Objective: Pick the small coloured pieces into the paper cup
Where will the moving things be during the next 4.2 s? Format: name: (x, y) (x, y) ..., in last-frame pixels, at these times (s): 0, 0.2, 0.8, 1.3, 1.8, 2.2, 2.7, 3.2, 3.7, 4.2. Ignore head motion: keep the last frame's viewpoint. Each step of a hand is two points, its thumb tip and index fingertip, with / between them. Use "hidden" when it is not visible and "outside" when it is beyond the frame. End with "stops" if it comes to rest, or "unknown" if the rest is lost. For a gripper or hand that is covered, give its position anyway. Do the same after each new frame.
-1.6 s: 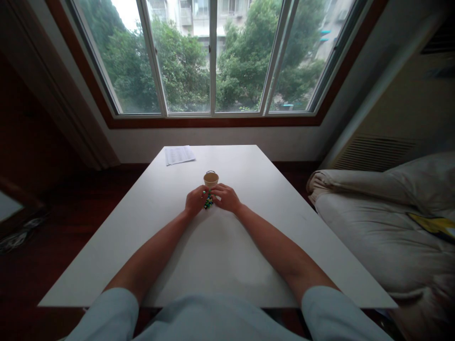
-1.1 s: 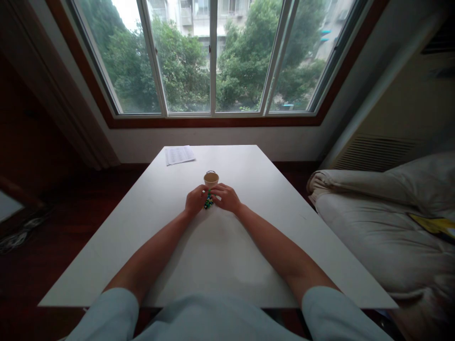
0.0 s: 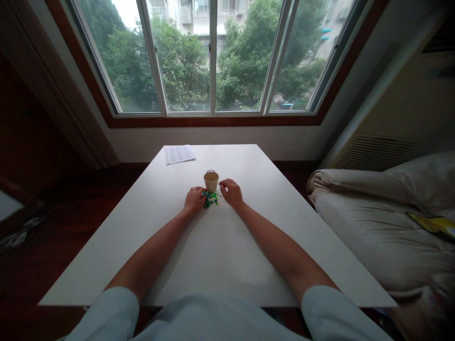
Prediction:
right hand: (222, 186)/(219, 185) (220, 192)/(218, 192) (218, 195)/(215, 194) (219, 194)/(218, 193) (220, 193)/(218, 194) (222, 191)/(219, 191) (227, 185)/(222, 184) (220, 186)/(217, 177) (221, 188)/(218, 187) (221, 192)/(220, 193)

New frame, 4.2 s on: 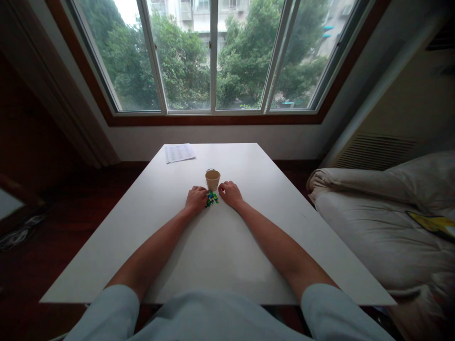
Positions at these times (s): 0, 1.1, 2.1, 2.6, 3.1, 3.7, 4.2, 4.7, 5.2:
right hand: (221, 191)/(220, 191) (221, 192)/(220, 193) (223, 182)/(220, 174) (218, 186)/(215, 176) (220, 186)/(217, 186) (217, 192)/(215, 193) (219, 195)/(214, 197) (221, 191)/(219, 191) (221, 193)/(220, 191)

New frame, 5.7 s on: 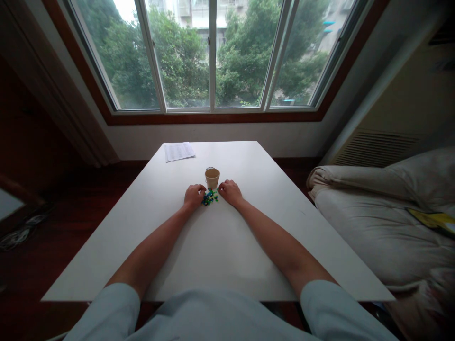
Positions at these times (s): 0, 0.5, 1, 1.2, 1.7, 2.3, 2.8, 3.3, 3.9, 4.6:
left hand: (204, 190)/(206, 191) (203, 190)/(206, 191) (203, 190)/(206, 191) (203, 191)/(206, 191) (202, 190)/(205, 187) (204, 192)/(205, 178) (205, 193)/(210, 190) stops
right hand: (220, 190)/(220, 190) (220, 191)/(217, 189) (221, 189)/(220, 190) (222, 187)/(220, 187) (226, 183)/(220, 183) (219, 186)/(216, 180) (221, 185)/(218, 186) (220, 186)/(217, 186) stops

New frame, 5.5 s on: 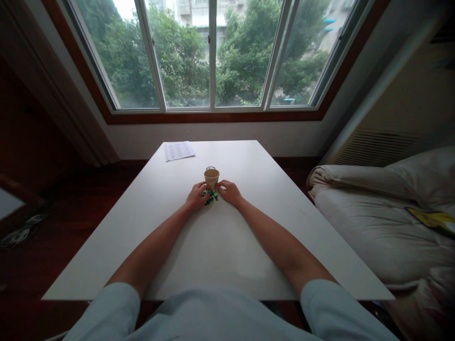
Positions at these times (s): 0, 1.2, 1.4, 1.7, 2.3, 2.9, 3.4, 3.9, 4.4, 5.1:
right hand: (218, 188)/(216, 188) (218, 188)/(216, 189) (218, 188)/(216, 189) (218, 188)/(216, 189) (221, 184)/(219, 185) (219, 182)/(217, 171) (225, 180)/(220, 177) (218, 192)/(216, 191) (220, 190)/(220, 191) (225, 182)/(221, 182)

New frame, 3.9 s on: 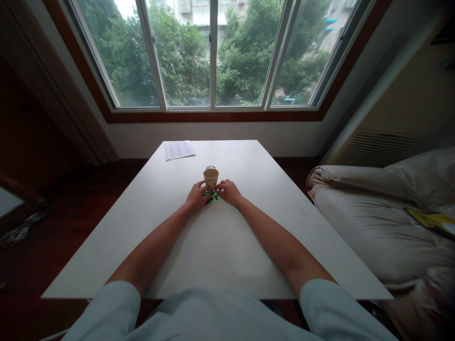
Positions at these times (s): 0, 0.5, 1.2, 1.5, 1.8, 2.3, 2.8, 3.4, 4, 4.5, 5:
left hand: (209, 194)/(212, 189) (205, 193)/(209, 190) (201, 191)/(204, 191) (202, 191)/(204, 192) (202, 191)/(204, 191) (202, 192)/(205, 190) (201, 191)/(203, 189) (202, 192)/(203, 191) (202, 191)/(203, 191) (201, 188)/(202, 187) (200, 188)/(200, 187)
right hand: (218, 192)/(216, 191) (220, 189)/(219, 191) (225, 182)/(221, 182) (226, 180)/(221, 178) (221, 180)/(218, 171) (223, 180)/(219, 176) (218, 192)/(216, 191) (219, 190)/(217, 191) (218, 191)/(217, 191) (221, 186)/(219, 187) (225, 182)/(222, 181)

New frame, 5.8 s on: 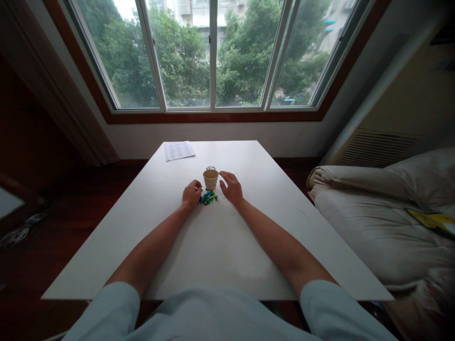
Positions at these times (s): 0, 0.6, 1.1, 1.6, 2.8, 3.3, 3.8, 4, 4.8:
left hand: (200, 189)/(201, 187) (202, 190)/(203, 188) (204, 188)/(205, 184) (209, 191)/(209, 190) (207, 190)/(208, 190) (206, 190)/(208, 190) (206, 190)/(208, 189) (206, 189)/(208, 188) (202, 188)/(205, 187)
right hand: (223, 181)/(219, 173) (218, 183)/(215, 175) (218, 186)/(217, 187) (215, 190)/(213, 188) (213, 193)/(210, 192) (213, 193)/(210, 193) (212, 194)/(210, 194) (212, 194)/(210, 194) (218, 185)/(213, 179)

